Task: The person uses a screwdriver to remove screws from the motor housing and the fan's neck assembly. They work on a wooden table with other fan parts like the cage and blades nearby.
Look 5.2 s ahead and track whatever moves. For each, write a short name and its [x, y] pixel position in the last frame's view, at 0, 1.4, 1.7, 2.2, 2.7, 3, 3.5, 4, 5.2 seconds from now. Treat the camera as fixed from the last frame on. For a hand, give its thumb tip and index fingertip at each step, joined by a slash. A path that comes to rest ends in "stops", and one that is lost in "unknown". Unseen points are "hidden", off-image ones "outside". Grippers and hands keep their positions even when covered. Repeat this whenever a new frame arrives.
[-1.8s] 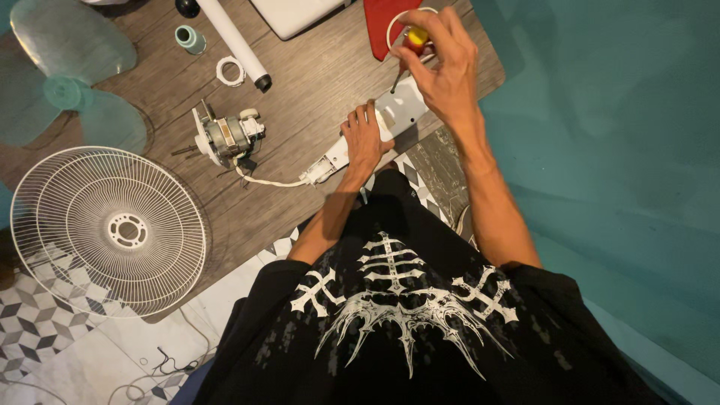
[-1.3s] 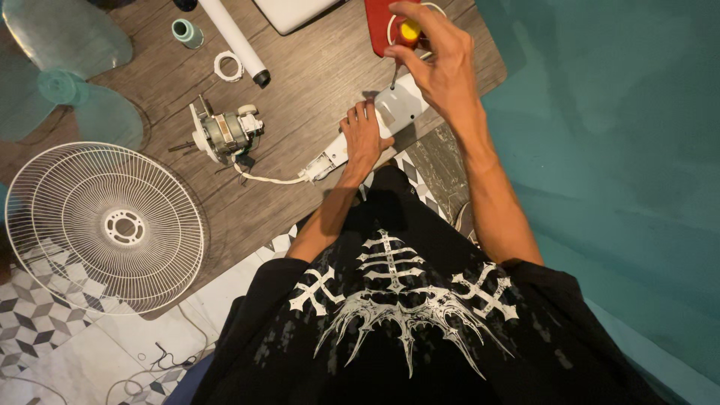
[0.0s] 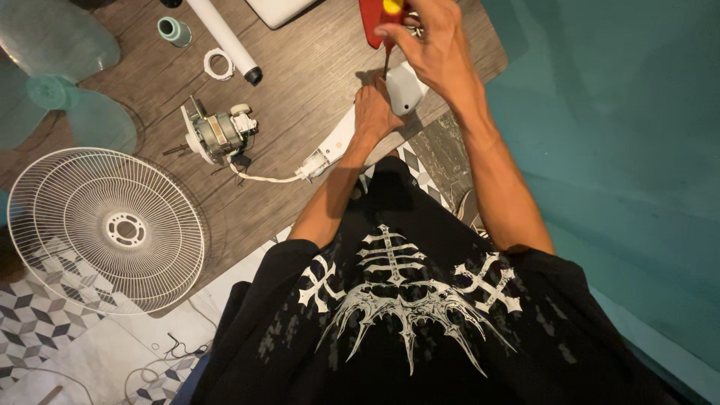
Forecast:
right hand: [378, 30]/outside [388, 20]/[394, 9] [371, 21]/[388, 1] [369, 22]/[387, 11] [364, 28]/[385, 10] [374, 40]/[383, 12] [376, 36]/[386, 8] [377, 32]/[392, 14] [363, 30]/[384, 7]

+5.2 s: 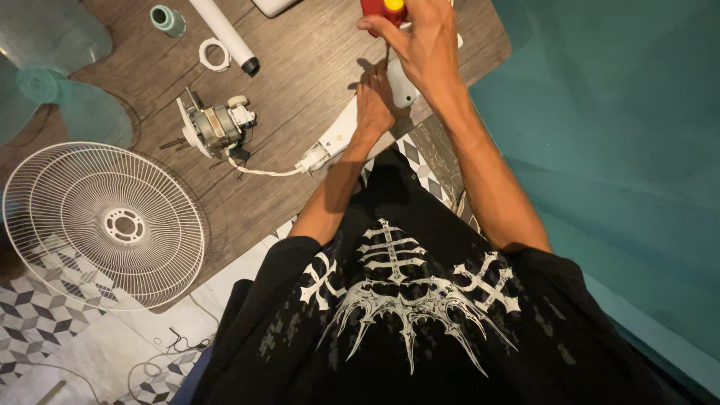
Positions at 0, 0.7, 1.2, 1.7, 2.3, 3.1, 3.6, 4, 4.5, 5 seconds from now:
red and yellow screwdriver: [391, 21] [471, 60] [465, 65] [458, 66] [433, 69] [447, 63] stops
right hand: [364, 23]/outside [471, 34]/[496, 27] [459, 47]/[484, 38] [446, 56]/[471, 45] [416, 63]/[451, 41] [436, 65]/[461, 31] [431, 67]/[443, 34] [431, 63]/[441, 32] [423, 55]/[443, 26] [423, 56]/[447, 31]

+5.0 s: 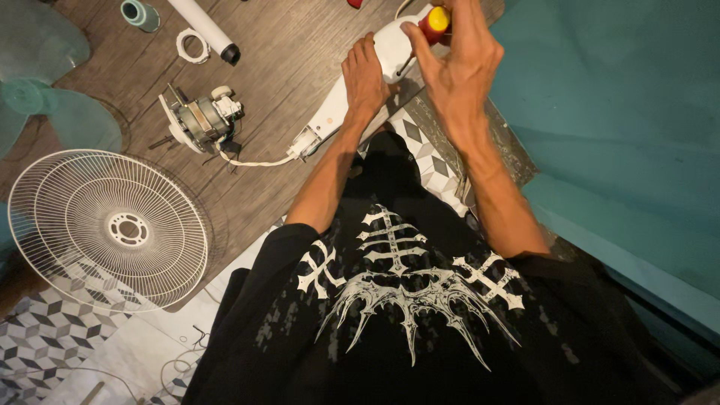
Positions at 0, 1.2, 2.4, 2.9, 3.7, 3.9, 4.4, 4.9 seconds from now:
red and yellow screwdriver: [425, 37] [419, 42] [417, 44] [479, 14] [485, 12] [485, 13] [464, 24] hidden
white plastic fan neck housing: [367, 79] [366, 78] [367, 78] [363, 84] [360, 101] stops
left hand: [394, 86]/[370, 32] [390, 84]/[368, 33] [396, 89]/[369, 33] [396, 90]/[366, 39] [389, 109]/[363, 56] [389, 112]/[363, 59] stops
right hand: [404, 29]/outside [399, 33]/[417, 4] [389, 42]/[423, 7] outside outside outside [452, 25]/outside unknown

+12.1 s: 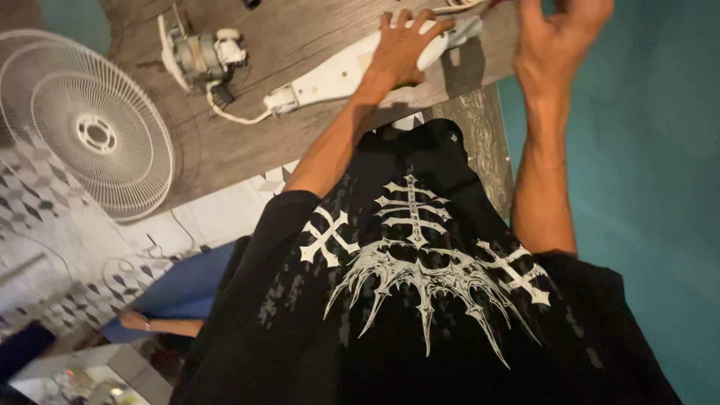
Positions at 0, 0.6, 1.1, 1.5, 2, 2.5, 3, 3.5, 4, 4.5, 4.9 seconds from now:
red and yellow screwdriver: [495, 3] [466, 27] [495, 32] [507, 25] [498, 39] [502, 35] [497, 32] [498, 25] [512, 28] [525, 26] [524, 24]
white plastic fan neck housing: [371, 62] [382, 56] [407, 53] [412, 50] [411, 58] [414, 56] [410, 55] stops
left hand: [418, 80]/[448, 21] [345, 97]/[330, 50] [356, 91]/[344, 57] [358, 90]/[348, 58] [357, 101]/[349, 64] [360, 98]/[353, 65] [357, 99]/[351, 66] [356, 94]/[350, 61] [413, 88]/[390, 20] [418, 83]/[402, 21] [416, 80]/[402, 20]
right hand: outside [450, 32]/[462, 5] [470, 39]/[489, 10] [477, 26]/[498, 20] [474, 39]/[494, 16] [475, 33]/[494, 26] [472, 29]/[492, 27] [473, 21]/[493, 15] [495, 17]/[511, 12] outside outside

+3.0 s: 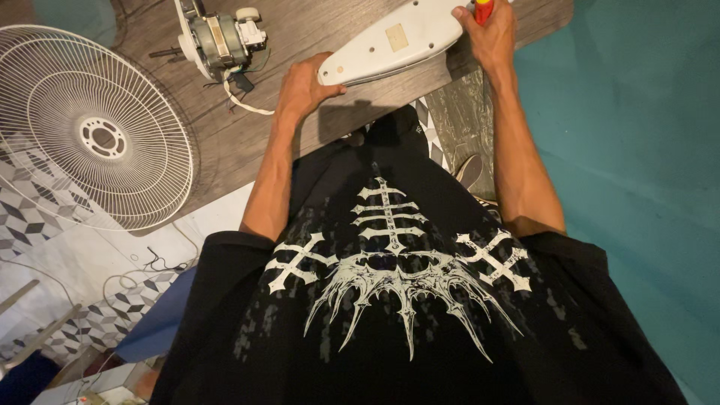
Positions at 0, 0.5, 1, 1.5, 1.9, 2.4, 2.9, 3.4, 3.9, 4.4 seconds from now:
red and yellow screwdriver: [483, 12] [484, 5] [498, 7] [510, 5] [508, 3] [477, 11] [471, 14] [475, 16] [472, 14] [473, 9]
white plastic fan neck housing: [395, 43] [394, 36] [392, 41] [396, 38] [394, 38] [393, 36] [393, 34] [391, 30] stops
left hand: [343, 93]/[335, 59] [343, 88]/[333, 54] [401, 77]/[372, 8] [405, 71]/[384, 8] [403, 69]/[384, 7] [403, 65]/[386, 6] [403, 64]/[387, 1] [399, 62]/outside stops
right hand: [457, 11]/[478, 7] [457, 3]/outside outside outside outside [464, 12]/outside [470, 16]/outside [489, 28]/outside [469, 11]/outside [458, 6]/outside

